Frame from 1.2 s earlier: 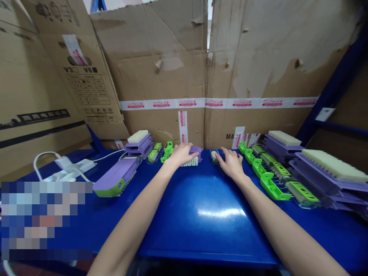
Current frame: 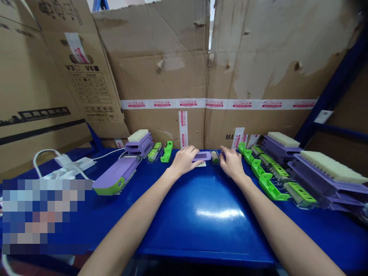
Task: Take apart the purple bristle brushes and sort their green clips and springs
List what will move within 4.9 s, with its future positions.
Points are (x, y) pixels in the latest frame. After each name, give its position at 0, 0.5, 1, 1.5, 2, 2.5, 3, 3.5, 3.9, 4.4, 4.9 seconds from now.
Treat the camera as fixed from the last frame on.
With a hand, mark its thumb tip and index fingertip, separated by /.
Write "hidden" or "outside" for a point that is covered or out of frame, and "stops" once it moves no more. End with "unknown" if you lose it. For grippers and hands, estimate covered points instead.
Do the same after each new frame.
purple bristle brush with green end clip: (197, 157) (196, 158) (194, 162) (195, 162) (200, 161) (203, 159) (206, 151) (205, 150) (207, 149) (205, 153) (205, 152)
left hand: (204, 162)/(199, 154) (199, 165)/(196, 149) (182, 169)/(191, 152) (183, 168)/(188, 153) (189, 167)/(191, 156) (192, 163)/(194, 157) (196, 149)/(195, 145) (197, 145)/(197, 144) (201, 144)/(196, 142) (197, 145)/(198, 146) (196, 146)/(198, 147)
right hand: (222, 154)/(219, 147) (202, 163)/(205, 148) (197, 170)/(199, 150) (199, 167)/(201, 149) (205, 160)/(208, 144) (209, 154)/(212, 142) (216, 146)/(218, 138) (216, 147)/(217, 138) (218, 147)/(218, 137) (214, 149)/(216, 139) (214, 148)/(216, 140)

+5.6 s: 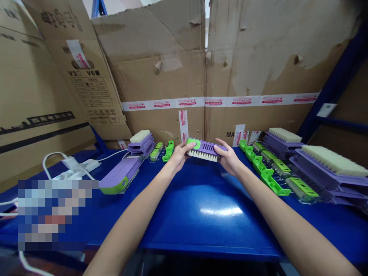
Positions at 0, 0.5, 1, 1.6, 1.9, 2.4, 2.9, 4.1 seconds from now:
left hand: (196, 143)/(195, 144) (199, 140)/(196, 142) (199, 142)/(197, 143) (201, 139)/(194, 140) (200, 141)/(197, 137) (193, 139)/(192, 137) (193, 140)/(195, 142) (194, 139)/(195, 142)
right hand: (214, 146)/(215, 138) (215, 144)/(216, 137) (217, 144)/(218, 136) (218, 143)/(220, 134) (218, 143)/(221, 133) (212, 144)/(215, 138) (214, 144)/(216, 138) (216, 143)/(217, 135)

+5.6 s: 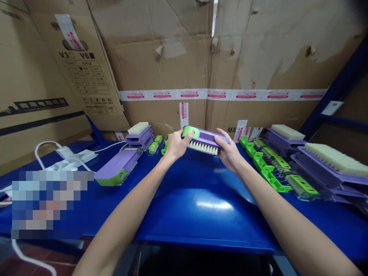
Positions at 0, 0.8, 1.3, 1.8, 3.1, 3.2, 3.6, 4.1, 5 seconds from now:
purple bristle brush with green end clip: (205, 140) (206, 139) (207, 141) (209, 148) (207, 147) (207, 146) (210, 144) (209, 143) (209, 140)
left hand: (192, 130)/(188, 141) (196, 130)/(193, 134) (203, 142)/(197, 125) (199, 158)/(205, 138) (201, 153)/(197, 138) (202, 151)/(196, 137) (200, 151)/(198, 139) (204, 148)/(198, 137) (207, 139)/(196, 132)
right hand: (216, 137)/(216, 129) (218, 136)/(220, 125) (216, 137)/(220, 131) (218, 138)/(215, 143) (221, 141)/(211, 145) (220, 141)/(210, 144) (220, 141)/(212, 142) (217, 146)/(210, 144) (217, 145)/(209, 140)

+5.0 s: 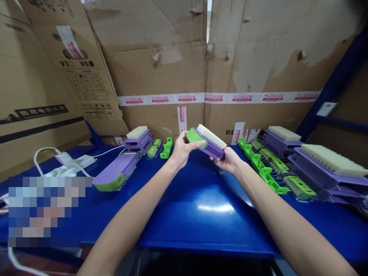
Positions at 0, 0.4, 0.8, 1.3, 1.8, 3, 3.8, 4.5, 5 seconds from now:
purple bristle brush with green end clip: (206, 143) (207, 143) (208, 142) (210, 146) (211, 150) (213, 145) (207, 144) (202, 152) (197, 148)
left hand: (205, 143)/(193, 135) (203, 145)/(196, 136) (205, 143)/(197, 133) (207, 153)/(199, 140) (208, 159)/(201, 146) (206, 154)/(202, 137) (200, 143)/(195, 135) (195, 144)/(192, 146) (193, 145)/(190, 137)

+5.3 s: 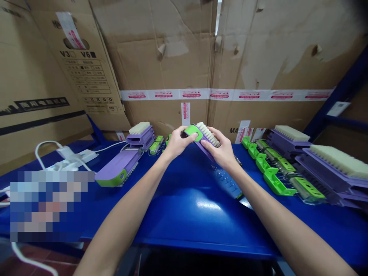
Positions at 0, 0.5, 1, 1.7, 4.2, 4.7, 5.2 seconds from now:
purple bristle brush with green end clip: (203, 141) (207, 145) (209, 148) (208, 149) (199, 143) (198, 142) (196, 143)
left hand: (197, 134)/(194, 131) (200, 134)/(197, 136) (198, 133)/(197, 140) (194, 132)/(193, 130) (198, 128)/(196, 128) (192, 127)/(193, 129) (192, 129)/(189, 128)
right hand: (202, 141)/(205, 128) (203, 147)/(203, 132) (203, 149)/(201, 134) (205, 143)/(204, 141) (196, 150)/(212, 130) (199, 148)/(211, 134) (197, 152)/(207, 131)

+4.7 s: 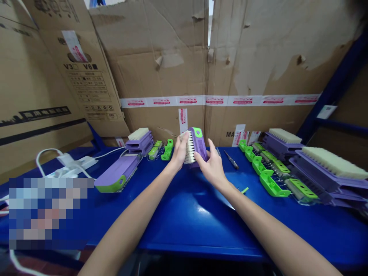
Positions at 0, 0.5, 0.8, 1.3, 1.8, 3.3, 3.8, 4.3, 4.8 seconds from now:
purple bristle brush with green end clip: (195, 146) (193, 147) (192, 148) (193, 148) (193, 149) (195, 143) (202, 145) (204, 143) (207, 143)
left hand: (189, 132)/(189, 134) (189, 134)/(186, 133) (189, 136)/(187, 135) (191, 135)/(187, 133) (191, 136)/(188, 135) (182, 131)/(185, 134) (188, 138)/(194, 138) (191, 137)/(195, 138) (196, 137)/(197, 137)
right hand: (196, 152)/(207, 138) (194, 157)/(203, 136) (193, 157)/(200, 136) (193, 158)/(198, 138) (194, 158)/(200, 138) (199, 148)/(213, 135) (211, 143)/(217, 134) (215, 141)/(217, 136) (217, 138)/(218, 136)

